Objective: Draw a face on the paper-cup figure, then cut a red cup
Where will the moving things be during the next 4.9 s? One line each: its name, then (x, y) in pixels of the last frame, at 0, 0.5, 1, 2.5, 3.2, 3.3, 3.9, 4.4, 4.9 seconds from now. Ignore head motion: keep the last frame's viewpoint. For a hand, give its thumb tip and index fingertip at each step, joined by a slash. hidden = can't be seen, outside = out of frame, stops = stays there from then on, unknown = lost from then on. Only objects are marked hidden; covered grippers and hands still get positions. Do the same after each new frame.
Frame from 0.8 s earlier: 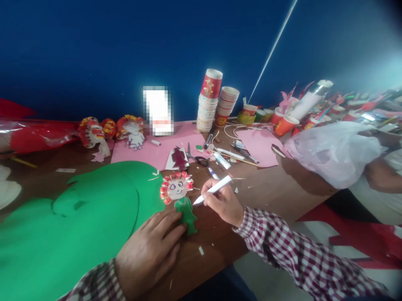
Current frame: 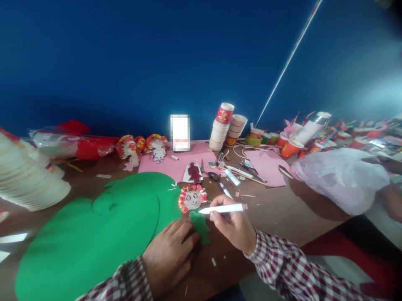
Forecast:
white marker pen: (223, 209) (216, 208) (214, 206) (215, 205) (214, 205) (214, 205) (211, 206) stops
left hand: (189, 250)/(201, 238) (192, 249)/(201, 240) (191, 248)/(200, 240) (187, 248)/(196, 226) stops
right hand: (212, 211)/(212, 211) (207, 209)/(205, 209) (207, 206)/(205, 207) (207, 207)/(207, 209) (207, 207)/(207, 209) (206, 207)/(207, 209) (204, 209)/(203, 210) stops

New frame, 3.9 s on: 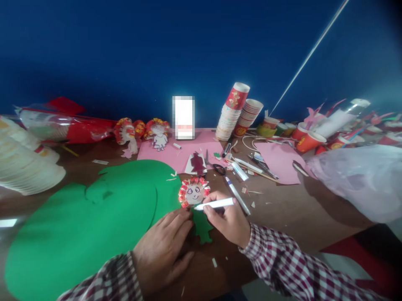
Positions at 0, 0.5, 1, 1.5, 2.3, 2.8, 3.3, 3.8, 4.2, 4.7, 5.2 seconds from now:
left hand: (189, 247)/(195, 225) (189, 247)/(196, 225) (189, 247)/(196, 226) (189, 248)/(195, 226) (188, 248)/(195, 226) (188, 249)/(195, 226) (188, 248)/(196, 226) (190, 249)/(195, 224) (186, 232)/(195, 223) stops

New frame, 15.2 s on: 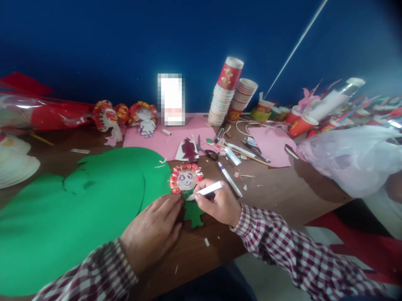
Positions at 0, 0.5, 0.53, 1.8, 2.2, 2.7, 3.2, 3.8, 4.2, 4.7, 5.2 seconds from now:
white marker pen: (205, 191) (205, 191) (205, 191) (206, 193) (206, 193) (206, 194) (206, 194) (217, 181) (216, 179) (207, 185) (206, 187)
left hand: (178, 220)/(185, 201) (177, 220)/(185, 201) (177, 220)/(185, 201) (177, 220)/(184, 201) (177, 220)/(184, 201) (176, 221)/(184, 202) (177, 220)/(185, 202) (177, 220)/(185, 201) (176, 220)/(185, 206) (172, 219)/(184, 211) (173, 219)/(185, 210)
right hand: (197, 196)/(195, 197) (197, 197)/(196, 197) (197, 197)/(196, 197) (198, 197)/(197, 199) (198, 198)/(197, 199) (199, 199)/(198, 201) (200, 200)/(198, 201) (209, 180)/(207, 185) (208, 177)/(205, 181) (199, 188)/(198, 188) (198, 190)/(196, 190)

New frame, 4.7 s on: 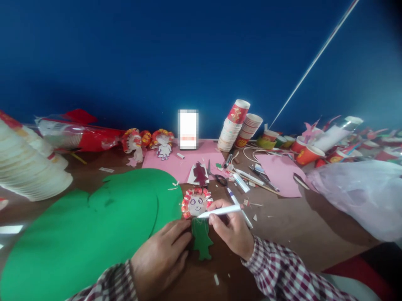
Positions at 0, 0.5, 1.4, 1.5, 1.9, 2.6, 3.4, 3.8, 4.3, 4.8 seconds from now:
right hand: (211, 214)/(210, 215) (210, 216)/(208, 216) (206, 220)/(205, 223) stops

